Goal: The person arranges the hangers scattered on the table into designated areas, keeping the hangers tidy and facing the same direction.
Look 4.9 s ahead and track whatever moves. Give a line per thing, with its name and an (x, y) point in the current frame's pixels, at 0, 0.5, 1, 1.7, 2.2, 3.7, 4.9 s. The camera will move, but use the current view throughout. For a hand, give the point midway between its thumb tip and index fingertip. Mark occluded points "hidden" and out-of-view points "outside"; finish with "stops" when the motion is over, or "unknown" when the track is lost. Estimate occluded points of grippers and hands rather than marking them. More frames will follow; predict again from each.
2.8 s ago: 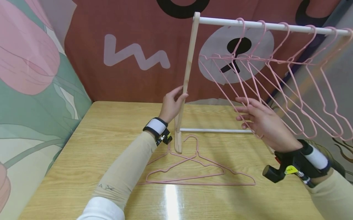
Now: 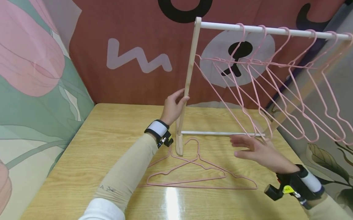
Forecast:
pink wire hanger: (200, 174) (200, 174) (200, 174) (200, 173) (201, 175) (202, 174) (201, 165)
right hand: (234, 144) (230, 164) (238, 177) (242, 181) (244, 181) (244, 180) (246, 164)

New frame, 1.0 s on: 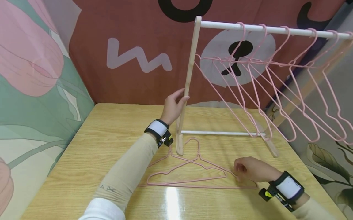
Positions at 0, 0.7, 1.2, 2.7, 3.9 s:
pink wire hanger: (200, 173) (200, 173) (201, 174) (202, 174) (201, 164)
right hand: (238, 177) (242, 181) (244, 181) (244, 180) (246, 164)

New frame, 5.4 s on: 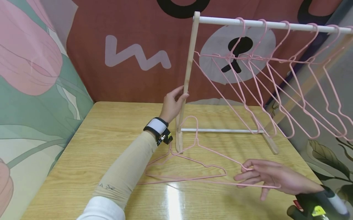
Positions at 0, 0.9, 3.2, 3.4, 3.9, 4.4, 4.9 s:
pink wire hanger: (202, 164) (220, 150) (243, 82) (240, 78) (228, 79) (221, 81) (217, 80)
right hand: (251, 170) (280, 162) (290, 113) (280, 103) (261, 100) (247, 105) (240, 105)

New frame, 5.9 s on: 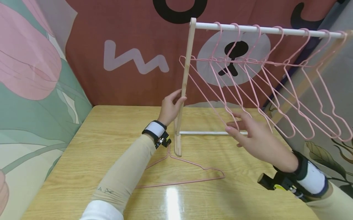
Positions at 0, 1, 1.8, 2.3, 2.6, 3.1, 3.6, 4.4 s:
pink wire hanger: (170, 170) (170, 170) (170, 170) (171, 171) (173, 170) (173, 175) (174, 176) (180, 170)
right hand: (229, 120) (215, 162) (212, 172) (212, 172) (213, 171) (210, 177) (209, 174) (218, 171)

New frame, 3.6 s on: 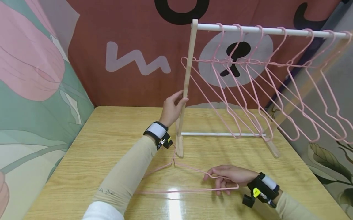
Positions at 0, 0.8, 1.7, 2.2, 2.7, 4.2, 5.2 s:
pink wire hanger: (175, 178) (182, 171) (194, 167) (205, 165) (222, 156) (238, 106) (222, 79)
right hand: (211, 176) (220, 173) (241, 174) (258, 177) (282, 171) (294, 135) (256, 101)

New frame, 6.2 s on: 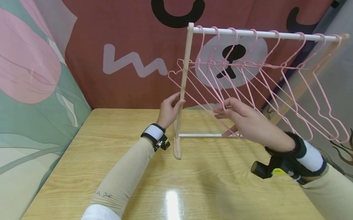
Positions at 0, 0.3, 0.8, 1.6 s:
right hand: (222, 109) (220, 110) (216, 117) unknown

